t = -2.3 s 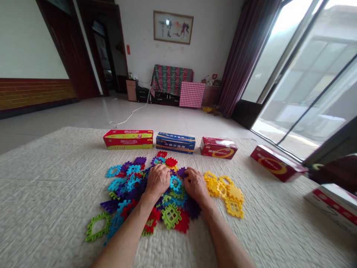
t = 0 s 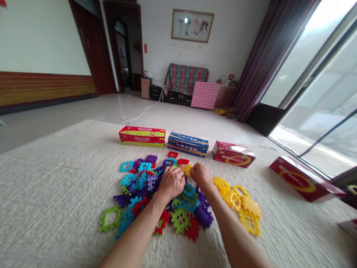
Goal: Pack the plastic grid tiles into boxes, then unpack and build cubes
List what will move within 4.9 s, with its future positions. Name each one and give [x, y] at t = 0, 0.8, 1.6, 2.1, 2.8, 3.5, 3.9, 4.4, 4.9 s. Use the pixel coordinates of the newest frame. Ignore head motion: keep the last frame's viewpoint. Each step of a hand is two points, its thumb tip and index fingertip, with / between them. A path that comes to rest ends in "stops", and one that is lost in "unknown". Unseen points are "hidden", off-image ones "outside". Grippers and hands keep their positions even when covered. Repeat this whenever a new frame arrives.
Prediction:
left hand: [183, 176]/[183, 180] [187, 201]/[188, 188] [159, 169]/[160, 164] [143, 170]/[144, 168] [136, 159]/[137, 156] [126, 169]/[129, 169] [134, 180]/[137, 175] [197, 196]/[199, 187] [223, 184]/[223, 178]
right hand: [194, 168]/[193, 171] [196, 206]/[196, 195] [197, 205]/[196, 196] [197, 204]/[196, 195] [197, 204]/[195, 196] [196, 204]/[195, 195] [197, 205]/[194, 197] [218, 199]/[210, 191] [248, 199]/[246, 190]

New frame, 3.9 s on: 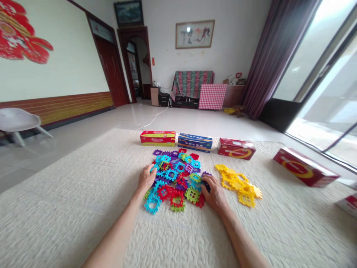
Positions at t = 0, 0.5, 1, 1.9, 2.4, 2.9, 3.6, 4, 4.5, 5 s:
yellow frame tile: hidden hidden hidden hidden hidden hidden hidden [237, 174] [248, 167] [246, 169]
left hand: [155, 168]/[156, 166] [202, 178]/[204, 172] [225, 171]/[225, 167] [223, 174]/[223, 164] [226, 172]/[228, 166] [225, 168]/[228, 167] [220, 165]/[223, 163] [217, 164]/[219, 161] stops
right hand: [202, 185]/[200, 179] [217, 178]/[211, 173] [246, 181]/[245, 176] [237, 177]/[234, 174] [238, 177]/[235, 174] [239, 176]/[237, 174] [241, 177]/[238, 171] [238, 179]/[232, 175] [251, 172]/[247, 166] [249, 174]/[244, 171]

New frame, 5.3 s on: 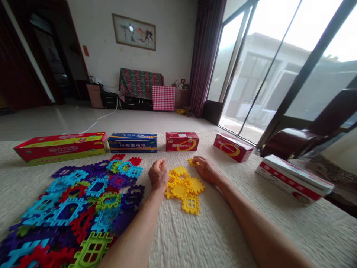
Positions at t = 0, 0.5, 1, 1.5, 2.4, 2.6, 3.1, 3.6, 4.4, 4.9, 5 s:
yellow frame tile: hidden [179, 173] [195, 159] [194, 160] [199, 160] [201, 159] [201, 159] [201, 159] hidden hidden hidden
yellow frame tile: hidden hidden [184, 176] [184, 176] [184, 176] [184, 175] [187, 166] [190, 169] [201, 156] stops
right hand: [196, 165]/[191, 163] [183, 175]/[177, 170] [197, 163]/[194, 156] [192, 165]/[192, 158] [190, 166]/[187, 165] [186, 174]/[186, 176] [193, 165]/[190, 165] [191, 173]/[192, 168] [199, 158]/[203, 157] [197, 161]/[205, 153] [197, 161]/[206, 153]

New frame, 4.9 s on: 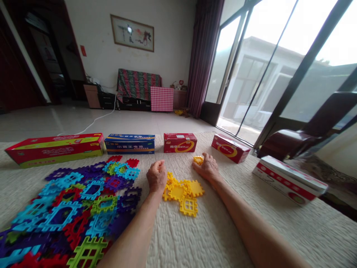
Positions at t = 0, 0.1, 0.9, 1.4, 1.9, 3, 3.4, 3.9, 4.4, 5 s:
yellow frame tile: hidden hidden [185, 184] [186, 182] [187, 168] [193, 159] [201, 156] stops
yellow frame tile: hidden hidden hidden hidden [176, 172] [169, 169] [169, 168] [169, 168] [170, 170] [183, 168]
right hand: [195, 162]/[203, 154] [195, 162]/[203, 154] [197, 162]/[204, 155] [187, 181]/[187, 181] [192, 166]/[191, 168] [191, 164]/[193, 159] [199, 158]/[202, 156] [198, 158]/[196, 157] [180, 174]/[172, 165] [191, 173]/[182, 166]

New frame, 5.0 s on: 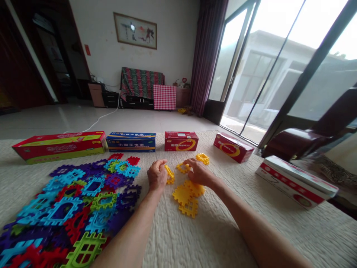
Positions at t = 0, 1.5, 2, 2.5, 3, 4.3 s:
yellow frame tile: [183, 167] [202, 157] [202, 157] [202, 157] [202, 157] hidden
yellow frame tile: [169, 172] [169, 172] [169, 170] [173, 166] [187, 168] [201, 154]
right hand: [191, 172]/[183, 165] [176, 176]/[173, 162] [175, 175]/[172, 168] [175, 174]/[176, 167] [189, 176]/[190, 169] [199, 157]/[203, 152]

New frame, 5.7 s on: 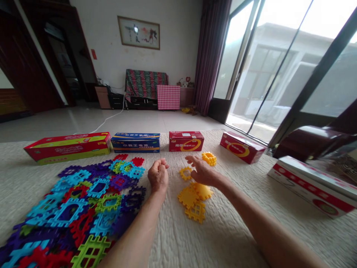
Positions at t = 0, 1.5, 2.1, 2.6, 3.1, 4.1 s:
yellow frame tile: [186, 173] [211, 151] [209, 155] stops
solid yellow square tile: [202, 191] [202, 191] [202, 191] [198, 189] [192, 183] [192, 172]
right hand: [193, 172]/[186, 160] [209, 153]/[212, 149] [207, 160]/[204, 158] [204, 202]/[189, 182] [195, 191]/[185, 178] [194, 179]/[196, 171]

